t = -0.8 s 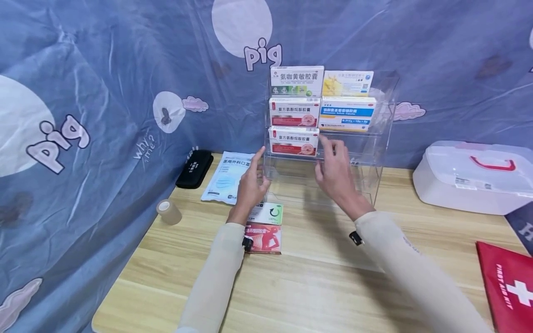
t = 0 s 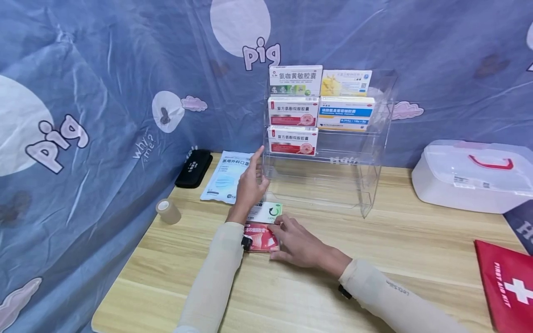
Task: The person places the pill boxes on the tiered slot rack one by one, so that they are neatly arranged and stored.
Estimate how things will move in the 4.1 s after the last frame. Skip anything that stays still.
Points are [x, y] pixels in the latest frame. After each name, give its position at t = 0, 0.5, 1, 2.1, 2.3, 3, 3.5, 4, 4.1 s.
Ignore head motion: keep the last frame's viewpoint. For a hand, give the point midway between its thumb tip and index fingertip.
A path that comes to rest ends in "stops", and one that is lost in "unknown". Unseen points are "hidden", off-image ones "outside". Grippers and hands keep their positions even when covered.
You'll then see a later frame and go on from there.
red pill box: [261, 238] [263, 240] [281, 242] [345, 151] [353, 137] [338, 143] stops
right hand: [273, 243] [278, 247] [299, 244] [375, 152] [383, 134] [364, 137] [363, 139] [305, 193] [289, 211]

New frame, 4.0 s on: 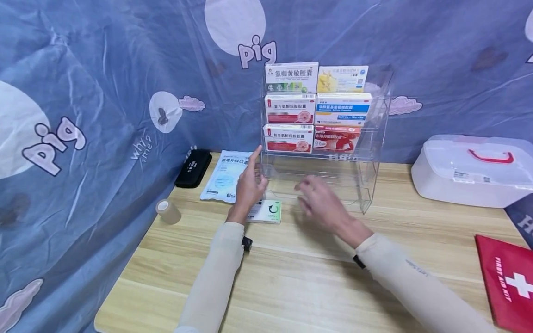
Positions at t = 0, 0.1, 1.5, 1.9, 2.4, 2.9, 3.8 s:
white and green pill box: [264, 211] [264, 211] [281, 218] [290, 205] [313, 162] [294, 167] [284, 166]
right hand: [303, 191] [288, 209] [298, 221] [312, 200] [339, 159] [318, 163] [306, 165]

